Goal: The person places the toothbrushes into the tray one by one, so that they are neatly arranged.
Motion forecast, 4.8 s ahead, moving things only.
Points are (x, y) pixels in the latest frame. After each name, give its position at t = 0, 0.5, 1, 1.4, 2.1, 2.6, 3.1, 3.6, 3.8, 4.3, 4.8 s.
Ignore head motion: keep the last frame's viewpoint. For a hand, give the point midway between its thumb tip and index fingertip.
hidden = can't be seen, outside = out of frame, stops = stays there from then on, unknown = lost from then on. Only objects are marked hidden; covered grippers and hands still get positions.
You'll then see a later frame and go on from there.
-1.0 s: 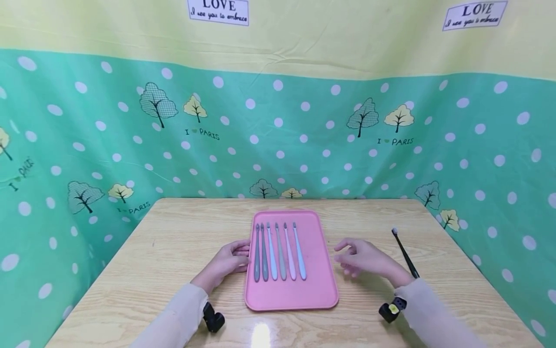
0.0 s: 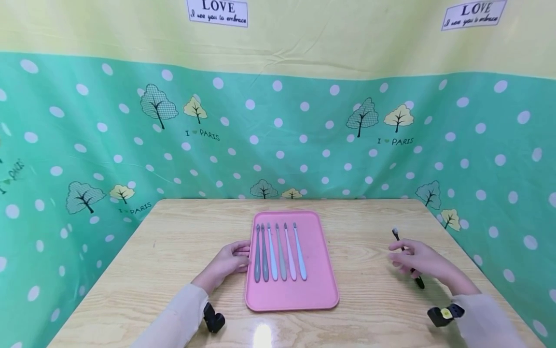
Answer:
black toothbrush: (407, 257) (407, 257) (407, 257) (407, 257) (407, 257) (409, 257) (393, 250) (372, 242) (364, 242) (346, 240) (326, 246)
right hand: (389, 254) (410, 257) (416, 263) (414, 267) (412, 273) (413, 274) (398, 268) (375, 261) (367, 260) (347, 258) (327, 263)

